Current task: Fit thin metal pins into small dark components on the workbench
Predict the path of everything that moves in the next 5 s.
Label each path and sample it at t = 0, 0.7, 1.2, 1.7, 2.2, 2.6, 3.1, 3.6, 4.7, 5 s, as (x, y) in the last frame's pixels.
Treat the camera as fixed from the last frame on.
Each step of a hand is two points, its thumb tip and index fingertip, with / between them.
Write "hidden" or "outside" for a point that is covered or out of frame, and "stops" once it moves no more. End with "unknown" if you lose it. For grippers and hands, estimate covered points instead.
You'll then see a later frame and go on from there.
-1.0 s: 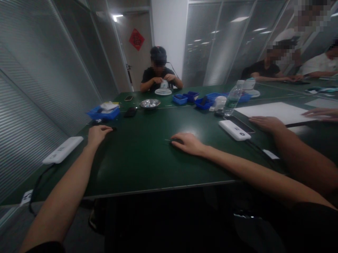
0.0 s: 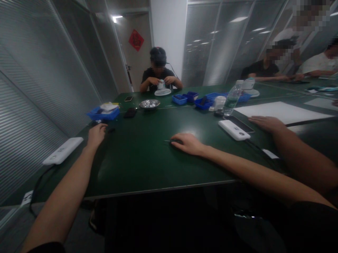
left hand: (105, 128)/(107, 126) (112, 132)/(111, 130) (104, 126)/(103, 124) (104, 127)/(102, 125) (111, 130)/(110, 129) (111, 130)/(110, 130) (111, 131)/(111, 130) (115, 132)/(113, 133) (111, 131)/(110, 129) (113, 130)/(112, 129)

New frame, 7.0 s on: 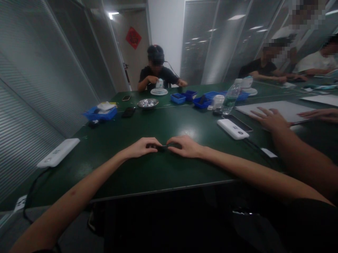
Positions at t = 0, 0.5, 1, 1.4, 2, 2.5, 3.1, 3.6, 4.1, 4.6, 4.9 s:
small round black component: (160, 148) (117, 131) (110, 130) (110, 130) (110, 130) (111, 130) (112, 131) (160, 147) (161, 148) (163, 149) (163, 150)
left hand: (158, 151)/(163, 148) (115, 133)/(118, 130) (105, 136)/(100, 137) (106, 131)/(103, 130) (110, 130)/(108, 130) unknown

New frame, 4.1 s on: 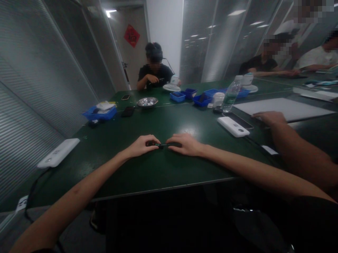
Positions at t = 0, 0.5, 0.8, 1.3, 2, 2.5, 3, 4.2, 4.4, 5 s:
small round black component: (161, 147) (163, 148) (163, 149) (155, 146) (108, 132) (108, 131) (108, 131) (110, 132) stops
left hand: (159, 148)/(161, 145) (161, 150)/(164, 146) (161, 149)/(163, 146) (152, 146)/(156, 145) (106, 136)/(104, 132) (102, 133)/(99, 131) (107, 131)/(104, 128) (107, 133)/(109, 132) (108, 133)/(108, 132) (113, 133)/(112, 132)

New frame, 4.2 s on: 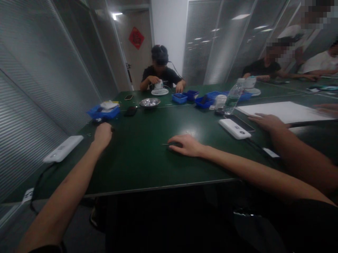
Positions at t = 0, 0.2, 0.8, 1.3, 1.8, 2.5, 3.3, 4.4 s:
small round black component: (113, 130) (114, 130) (115, 130) (161, 147) (161, 146) (165, 147) (122, 128) (119, 128)
tiny green circuit board: hidden hidden hidden (162, 145) (161, 144) (155, 146) (148, 147) (148, 147)
left hand: (110, 132)/(112, 130) (111, 131)/(111, 131) (116, 131)/(115, 130) (160, 147)/(159, 146) (160, 147)/(160, 145) (163, 149)/(166, 144) (121, 132)/(123, 128) (146, 147)/(148, 144)

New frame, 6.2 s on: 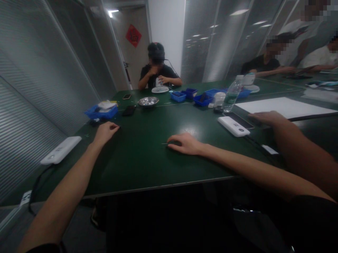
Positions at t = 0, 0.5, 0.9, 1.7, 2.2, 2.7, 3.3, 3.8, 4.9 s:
small black-handled screwdriver: (172, 143) (172, 143) (173, 142) (174, 138) (177, 135) stops
small round black component: (118, 128) (142, 133) (161, 145) (163, 141) (163, 142) (123, 128) (103, 129) stops
left hand: (118, 129)/(118, 128) (141, 135)/(141, 134) (159, 146)/(160, 145) (162, 145)/(163, 134) (161, 144)/(164, 141) (123, 129)/(122, 128) (97, 131)/(95, 131) (96, 131)/(94, 132) (101, 129)/(98, 126)
right hand: (170, 147)/(168, 143) (170, 147)/(168, 143) (170, 146)/(167, 143) (170, 140)/(170, 138) (173, 136)/(173, 135) stops

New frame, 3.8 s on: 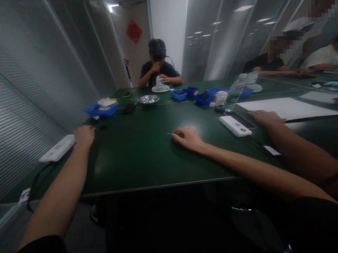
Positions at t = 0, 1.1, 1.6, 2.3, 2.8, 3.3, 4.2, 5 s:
small black-handled screwdriver: (177, 134) (177, 134) (178, 135) (177, 134) (177, 135) (174, 138) (172, 141) (175, 138)
small round black component: (103, 127) (103, 127) (103, 127) (103, 126) (106, 129) (156, 141) (160, 144) (164, 145)
left hand: (96, 129)/(93, 130) (101, 126)/(98, 124) (103, 127)/(100, 125) (104, 127)/(100, 127) (107, 129)/(106, 128) (154, 141)/(157, 139) (159, 144)/(164, 143) (163, 147)/(164, 139)
right hand: (174, 135)/(174, 135) (174, 136)/(174, 135) (174, 136)/(174, 135) (174, 136)/(174, 135) (174, 136)/(174, 135) (172, 141)/(169, 138) (171, 146)/(167, 141) (173, 140)/(171, 138)

